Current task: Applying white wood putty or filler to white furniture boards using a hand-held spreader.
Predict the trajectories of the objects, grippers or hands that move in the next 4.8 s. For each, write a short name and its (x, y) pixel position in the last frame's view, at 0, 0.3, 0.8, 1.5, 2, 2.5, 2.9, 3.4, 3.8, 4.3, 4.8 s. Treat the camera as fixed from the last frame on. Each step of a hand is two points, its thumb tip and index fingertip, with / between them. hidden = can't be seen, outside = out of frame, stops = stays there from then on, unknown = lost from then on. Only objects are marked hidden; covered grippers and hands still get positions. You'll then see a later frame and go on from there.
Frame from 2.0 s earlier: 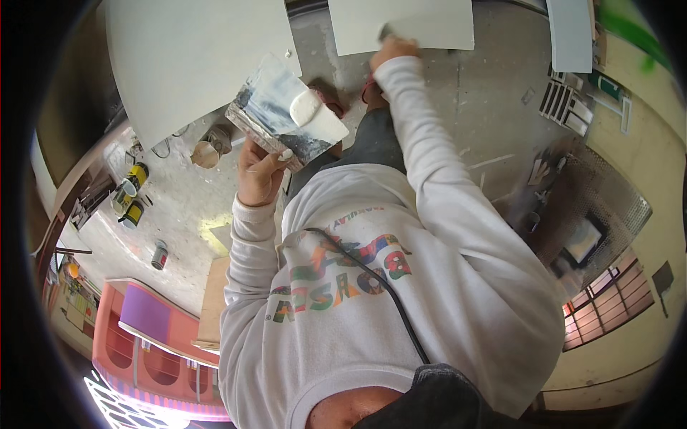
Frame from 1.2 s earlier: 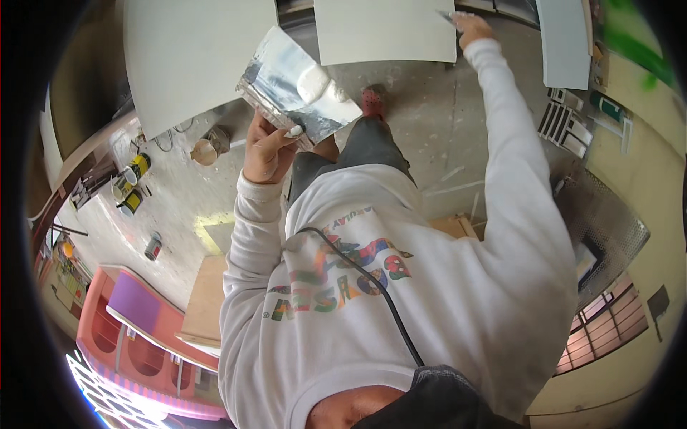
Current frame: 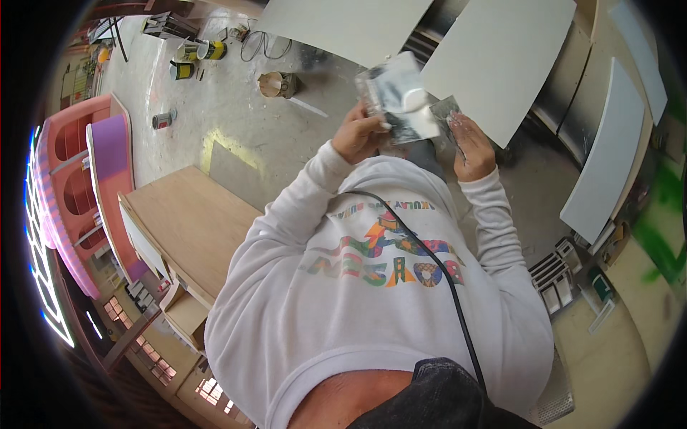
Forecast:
wide metal putty scraper: (399, 99) (311, 97) (283, 89) (388, 47) (371, 45) (366, 20) (394, 36) (478, 186) (537, 250) (573, 246) (624, 245)
smaller metal putty spreader: (449, 123) (420, 67) (408, 63) (449, 137) (529, 51) (397, 25) (501, 156) (498, 237) (542, 291) (589, 289) (633, 282)
left hand: (386, 123)/(390, 98) (301, 124)/(305, 97) (270, 114)/(278, 91) (346, 60)/(383, 41) (356, 65)/(368, 46) (358, 52)/(361, 36) (372, 70)/(382, 50) (434, 205)/(470, 178) (514, 258)/(532, 246) (557, 255)/(570, 243) (611, 260)/(621, 242)
right hand: (464, 139)/(453, 120) (438, 82)/(430, 69) (411, 63)/(415, 64) (443, 156)/(455, 140) (532, 61)/(529, 47) (426, 43)/(402, 29) (490, 172)/(488, 157) (491, 261)/(499, 244) (537, 303)/(547, 296) (580, 301)/(592, 297) (622, 293)/(632, 290)

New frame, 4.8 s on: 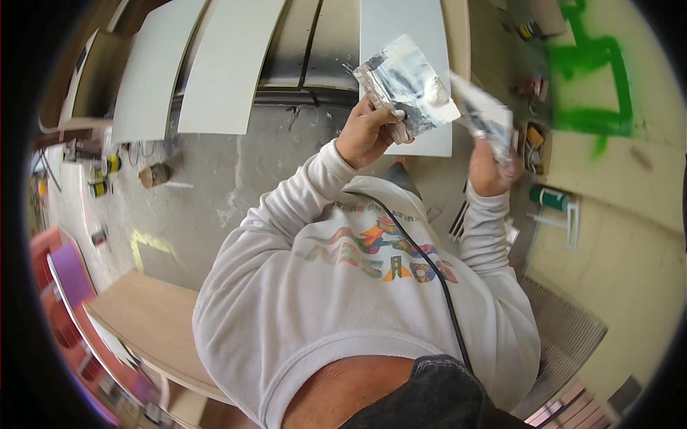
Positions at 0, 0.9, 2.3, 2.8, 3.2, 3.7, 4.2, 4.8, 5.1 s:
wide metal putty scraper: (407, 88) (343, 229) (368, 231) (381, 231) (366, 157) (361, 126) (359, 122) (355, 116) (355, 135)
smaller metal putty spreader: (483, 116) (443, 83) (365, 163) (386, 171) (417, 67) outside outside (352, 122) (401, 17)
left hand: (400, 115)/(405, 90) (358, 248)/(339, 232) (385, 239)/(371, 233) (400, 235)/(383, 225) (380, 169)/(367, 160) (377, 128)/(364, 128) (370, 123)/(362, 125) (369, 121)/(359, 120) (368, 135)/(357, 131)
right hand: (482, 141)/(490, 124) (447, 79)/(451, 69) (367, 148)/(356, 142) (392, 156)/(385, 143) (422, 66)/(428, 60) outside outside (357, 109)/(348, 108) (415, 10)/(415, 10)

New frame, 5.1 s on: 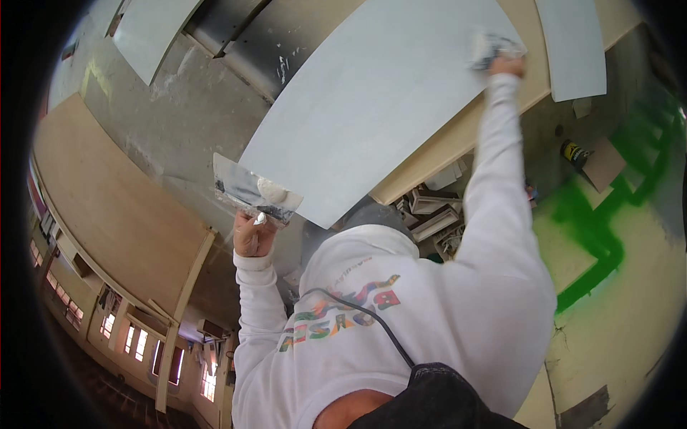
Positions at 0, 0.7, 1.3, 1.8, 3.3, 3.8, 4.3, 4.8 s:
wide metal putty scraper: (255, 190) (260, 270) (271, 284) (276, 284) (284, 281) (277, 286) (279, 301) (284, 287)
smaller metal putty spreader: (494, 50) (498, 65) (504, 84) (306, 245) (509, 108) (505, 93) outside outside
left hand: (264, 209)/(267, 178) (271, 295)/(264, 274) (280, 300)/(272, 281) (285, 303)/(277, 281) (291, 308)/(286, 277) (287, 312)/(281, 281) (288, 323)/(279, 296) (291, 309)/(283, 281)
right hand: (516, 63)/(516, 62) (486, 60)/(489, 53) (503, 85)/(508, 80) (312, 235)/(303, 226) (517, 112)/(526, 110) (508, 90)/(518, 86) outside outside

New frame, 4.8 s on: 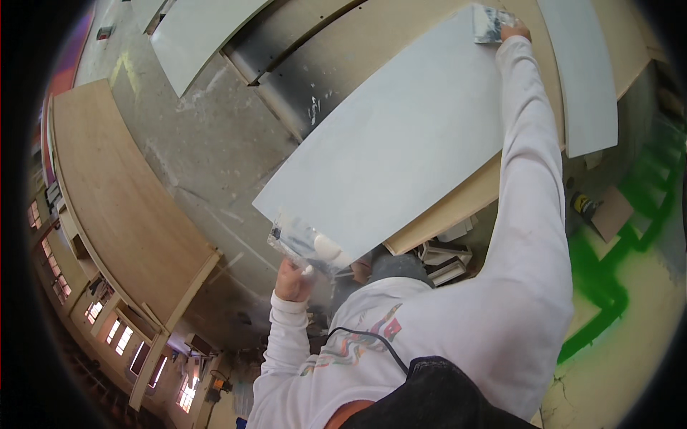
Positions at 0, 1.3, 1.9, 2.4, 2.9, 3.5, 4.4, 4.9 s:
wide metal putty scraper: (307, 243) (317, 267) (250, 292) (239, 313) (292, 291) (317, 211) (341, 196) (343, 206)
smaller metal putty spreader: (492, 25) (337, 136) (317, 280) (312, 299) (331, 269) (508, 130) (505, 109) (451, 30)
left hand: (309, 268)/(307, 240) (316, 291)/(318, 270) (264, 305)/(264, 294) (258, 324)/(258, 316) (293, 308)/(298, 298) (308, 227)/(315, 220) (326, 201)/(339, 198) (326, 211)/(336, 208)
right hand: (508, 25)/(517, 22) (340, 138)/(342, 115) (327, 286)/(322, 270) (321, 305)/(323, 294) (347, 276)/(346, 258) (505, 145)/(507, 131) (516, 105)/(521, 103) (448, 41)/(458, 39)

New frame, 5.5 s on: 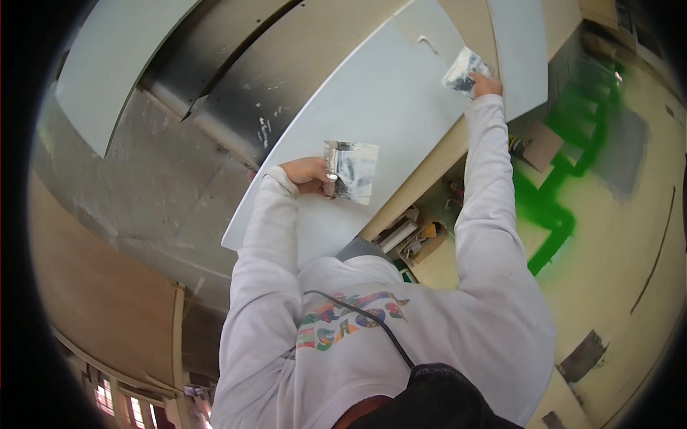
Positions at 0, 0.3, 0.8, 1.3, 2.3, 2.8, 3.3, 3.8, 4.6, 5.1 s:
wide metal putty scraper: (350, 172) (344, 171) (340, 177) (336, 178) (352, 178) (357, 175) (352, 177) (344, 178) (351, 176) (362, 138)
smaller metal putty spreader: (466, 72) (494, 98) (472, 91) (473, 92) (451, 35) (457, 23) (466, 7) (472, 97) (402, 19) (408, 155)
left hand: (333, 180)/(344, 175) (332, 181)/(344, 173) (328, 184)/(341, 177) (322, 186)/(333, 178) (334, 183)/(346, 179) (335, 184)/(346, 180) (333, 186)/(342, 182) (328, 186)/(337, 182) (334, 184)/(346, 179) (351, 161)/(357, 138)
right hand: (469, 70)/(473, 65) (497, 100)/(499, 98) (472, 105)/(474, 88) (483, 108)/(472, 93) (462, 9)/(470, 4) outside (469, 17)/(473, 11) (479, 93)/(480, 90) outside (427, 161)/(426, 145)

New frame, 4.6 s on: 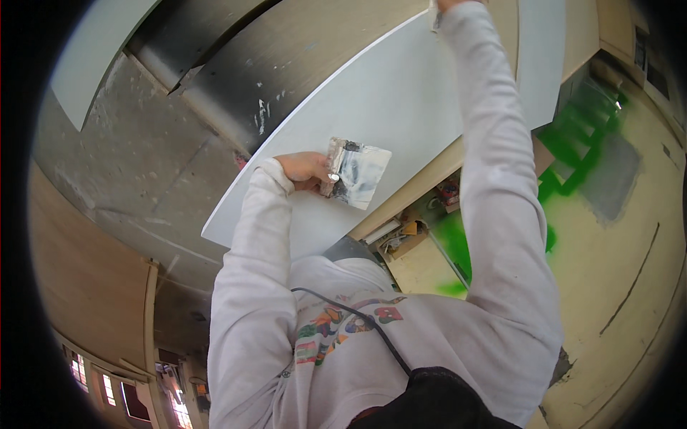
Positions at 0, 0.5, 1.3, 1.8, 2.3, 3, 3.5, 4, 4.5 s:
wide metal putty scraper: (355, 173) (379, 137) (351, 150) (359, 156) (348, 94) (334, 119) (298, 129) (296, 105) (292, 134)
smaller metal putty spreader: (435, 15) (432, 169) (473, 37) (453, 4) (419, 138) (413, 64) (488, 14) (375, 122) (478, 24)
left hand: (336, 180)/(348, 175) (364, 162)/(373, 136) (336, 160)/(342, 152) (339, 163)/(352, 155) (333, 126)/(341, 95) (328, 145)/(332, 118) (286, 160)/(287, 123) (289, 142)/(287, 101) (282, 166)/(280, 129)
right hand: outside (447, 177)/(455, 165) (483, 48)/(485, 36) (449, 20)/(454, 11) (443, 133)/(428, 110) (431, 83)/(417, 61) (490, 14)/(489, 9) (414, 119)/(396, 97) (478, 30)/(474, 18)

